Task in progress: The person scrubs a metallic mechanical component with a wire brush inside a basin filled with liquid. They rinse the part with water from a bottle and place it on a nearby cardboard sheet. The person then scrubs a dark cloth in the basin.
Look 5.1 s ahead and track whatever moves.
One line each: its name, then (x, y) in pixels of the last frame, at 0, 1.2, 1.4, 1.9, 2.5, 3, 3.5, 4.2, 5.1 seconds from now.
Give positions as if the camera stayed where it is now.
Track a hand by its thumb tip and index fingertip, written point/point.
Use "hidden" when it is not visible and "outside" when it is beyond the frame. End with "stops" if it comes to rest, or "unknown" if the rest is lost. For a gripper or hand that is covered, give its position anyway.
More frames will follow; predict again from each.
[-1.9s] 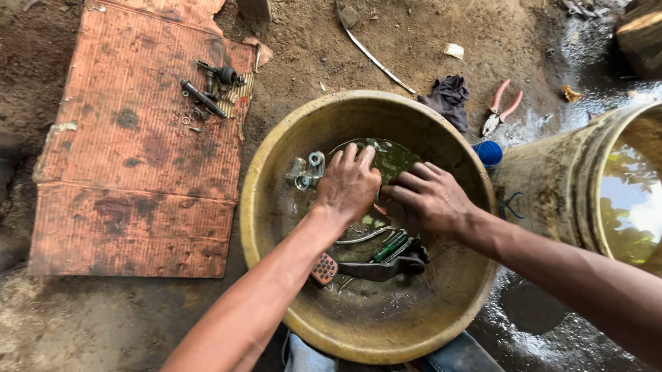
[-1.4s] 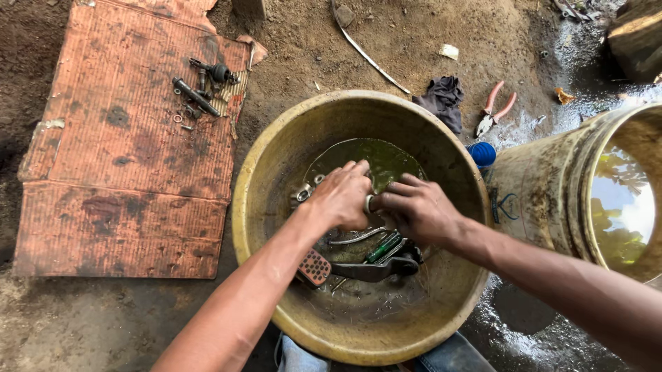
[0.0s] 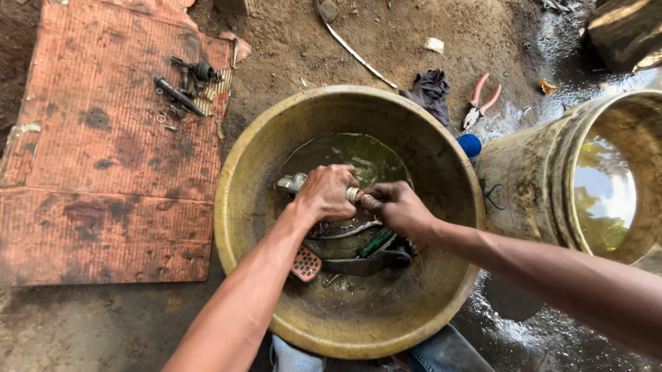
left hand: (341, 205)/(355, 191) (346, 202)/(356, 185) (347, 207)/(356, 190) (343, 202)/(359, 182) (345, 197)/(353, 184) (345, 205)/(354, 189) (343, 202)/(342, 196) (337, 202)/(339, 200) (336, 206)/(347, 198)
right hand: (360, 200)/(356, 201) (372, 208)/(358, 194) (363, 202)/(357, 202) (364, 193)/(358, 196) (387, 188)/(377, 181) (369, 195)/(362, 187) (362, 205)/(358, 196) (371, 206)/(369, 206) (365, 203)/(365, 207)

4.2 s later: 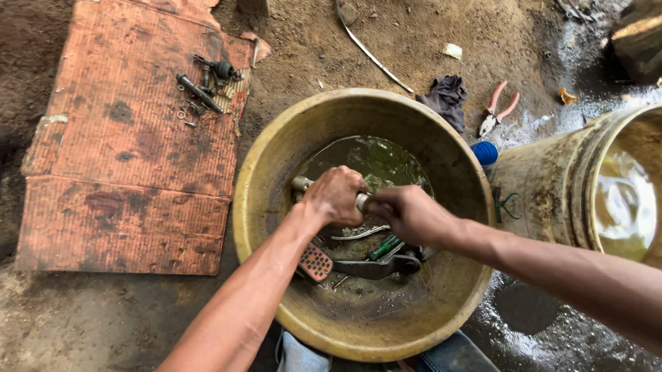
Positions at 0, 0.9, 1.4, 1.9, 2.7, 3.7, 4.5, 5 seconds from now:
silver metal brake cylinder: (331, 193) (330, 194) (336, 188) (334, 189) (333, 193) (331, 193) (349, 162) (343, 164)
small dark piece of sandpaper: hidden hidden (419, 165) (390, 182) hidden hidden (388, 150) hidden
left hand: (345, 205)/(347, 203) (345, 209)/(355, 202) (372, 199)/(359, 186) (365, 195)/(358, 193) (360, 195)/(359, 195) (350, 194)/(357, 191) (375, 172)/(362, 164) (369, 157)/(369, 154)
right hand: (379, 210)/(378, 211) (374, 207)/(373, 211) (401, 170)/(396, 166) (378, 186)/(381, 182) (381, 189)/(387, 193) (383, 192)/(389, 199) (368, 158)/(367, 145) (355, 140)/(361, 141)

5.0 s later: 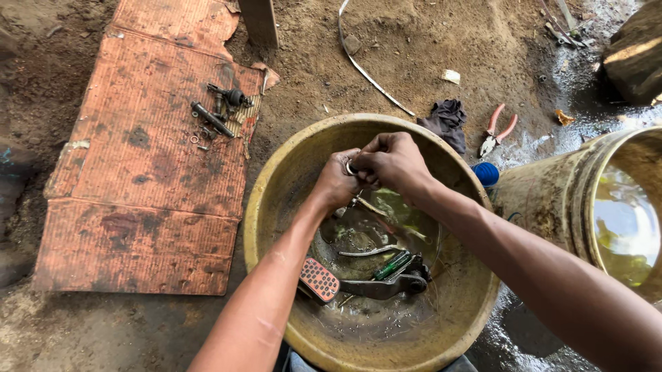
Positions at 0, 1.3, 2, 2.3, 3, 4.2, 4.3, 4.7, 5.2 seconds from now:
silver metal brake cylinder: (349, 181) (352, 184) (371, 187) (383, 177) (371, 187) (366, 199) (363, 201) (374, 195) (345, 191)
small dark piece of sandpaper: hidden hidden (383, 163) hidden hidden hidden hidden hidden (396, 193)
left hand: (373, 174)/(373, 171) (375, 191)/(374, 181) (387, 194)/(374, 187) (398, 185)/(395, 174) (396, 180)/(394, 176) (401, 199)/(399, 194) (397, 199)/(397, 195) (390, 190)/(387, 188) (366, 178)/(353, 173)
right hand: (359, 157)/(365, 159) (354, 175)/(355, 175) (387, 167)/(374, 158) (391, 175)/(396, 162) (398, 172)/(410, 171) (405, 189)/(410, 195) (407, 194)/(415, 197) (403, 190)/(406, 194) (393, 203)/(393, 192)

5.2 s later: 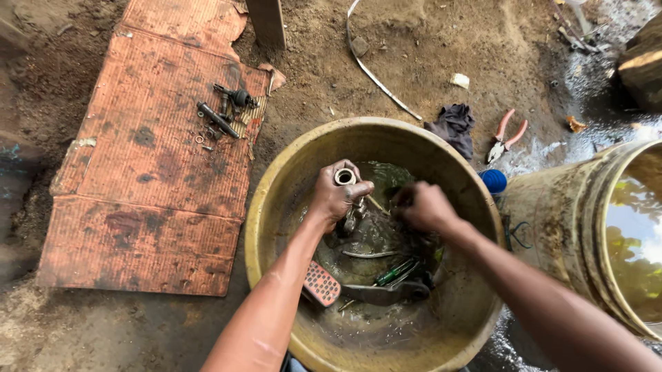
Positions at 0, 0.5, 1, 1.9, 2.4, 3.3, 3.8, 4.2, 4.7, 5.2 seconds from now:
silver metal brake cylinder: (349, 196) (365, 184) (365, 184) (379, 194) (358, 209) (372, 188) (376, 194) (371, 193) (357, 187) (365, 187)
small dark piece of sandpaper: (399, 199) (388, 175) hidden hidden hidden (416, 187) (402, 188) (401, 194) (394, 199) (396, 193)
left hand: (371, 184)/(358, 179) (387, 199)/(378, 190) (389, 198)/(390, 181) (395, 214)/(397, 202) (404, 220)/(397, 210) (402, 197)/(396, 178) (403, 207)/(397, 185) (392, 201)/(390, 197) (376, 197)/(383, 185) (392, 198)/(392, 179)
right hand: (396, 210)/(396, 198) (391, 180)/(383, 167) (382, 186)/(370, 176) (396, 218)/(392, 206) (399, 227)/(399, 214) (425, 195)/(413, 176) (408, 191)/(403, 180) (408, 198)/(393, 183) (416, 204)/(396, 193) (402, 190)/(390, 182)

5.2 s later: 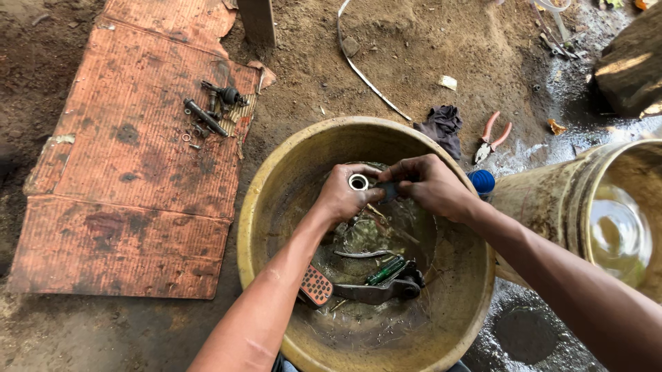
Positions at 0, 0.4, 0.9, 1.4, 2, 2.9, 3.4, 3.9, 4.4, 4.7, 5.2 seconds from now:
silver metal brake cylinder: (357, 185) (343, 207) (342, 183) (358, 189) (361, 193) (360, 197) (367, 204) (372, 198) (374, 202) (378, 203) (379, 211)
small dark piece of sandpaper: (388, 191) (372, 199) (397, 168) (366, 185) (369, 188) hidden hidden (383, 196) hidden hidden hidden
left hand: (383, 196)/(383, 177) (368, 193)/(372, 184) (373, 188)/(368, 184) (375, 196)/(372, 190) (391, 206)/(379, 199) (381, 208)/(376, 204) (388, 220)/(382, 212) (395, 216)/(386, 202) (394, 217)/(379, 206) (386, 213)/(383, 205) (390, 223)/(386, 216)
right hand: (394, 188)/(381, 180) (390, 220)/(380, 208) (392, 188)/(387, 180) (369, 202)/(366, 192) (377, 198)/(371, 192) (388, 200)/(377, 193) (398, 208)/(391, 210) (396, 203)/(395, 193) (418, 248)/(391, 232) (420, 252)/(409, 247) (425, 259)/(426, 249)

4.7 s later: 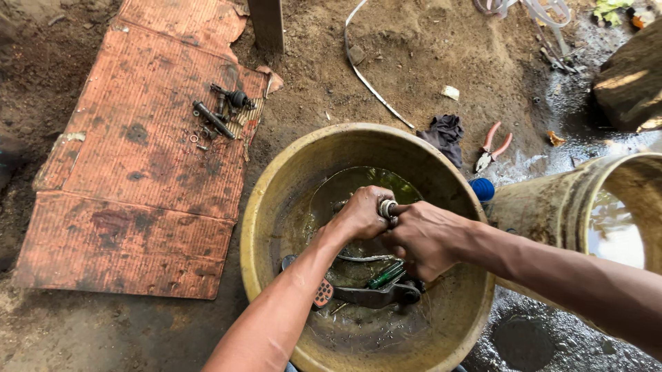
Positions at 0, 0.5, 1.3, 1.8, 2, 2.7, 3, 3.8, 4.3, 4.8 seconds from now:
silver metal brake cylinder: (383, 209) (384, 216) (378, 212) (363, 204) (363, 212) (361, 211) (323, 173) (362, 217) (354, 200) (359, 204)
left hand: (390, 219)/(387, 211) (394, 228)/(390, 221) (375, 232)/(378, 222) (373, 211)/(381, 196) (353, 227)/(374, 225) (353, 226)/(355, 221) (381, 214)/(358, 167) (345, 231)/(368, 229) (347, 221)/(358, 212) (342, 217)/(362, 212)
right hand: (424, 257)/(413, 252) (428, 265)/(429, 254) (383, 220)/(378, 207) (391, 214)/(380, 205) (390, 235)/(377, 238) (397, 259)/(390, 249) (387, 203)/(378, 198) (394, 277)/(393, 262) (386, 244)/(382, 245) (390, 243)/(385, 237)

